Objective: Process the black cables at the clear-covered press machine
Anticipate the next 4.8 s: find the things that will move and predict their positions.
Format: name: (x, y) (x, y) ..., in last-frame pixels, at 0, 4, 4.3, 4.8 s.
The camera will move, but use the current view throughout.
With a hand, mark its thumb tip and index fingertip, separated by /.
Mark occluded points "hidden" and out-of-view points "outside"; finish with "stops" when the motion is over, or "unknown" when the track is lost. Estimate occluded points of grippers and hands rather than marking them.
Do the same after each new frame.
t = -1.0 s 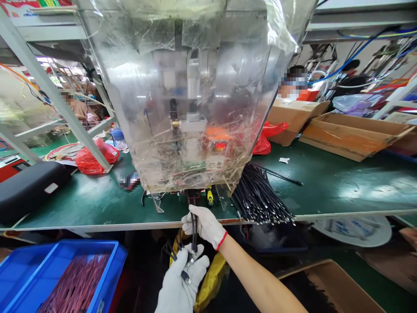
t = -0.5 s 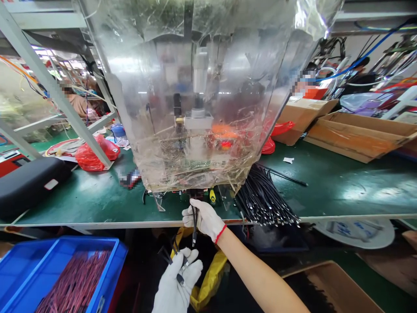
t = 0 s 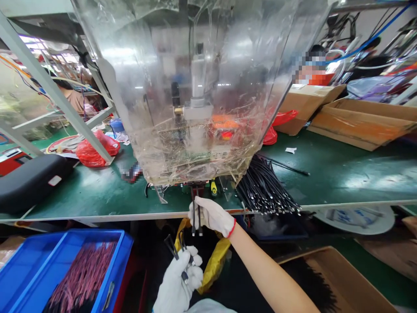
pair of black cables: hidden (201, 238) (197, 224) (197, 217)
small bunch of black cables: (179, 256) hidden (180, 247) (179, 250)
right hand: (197, 200)/(193, 212) (197, 215)/(195, 210) (195, 198)/(191, 201) (194, 192)/(192, 202)

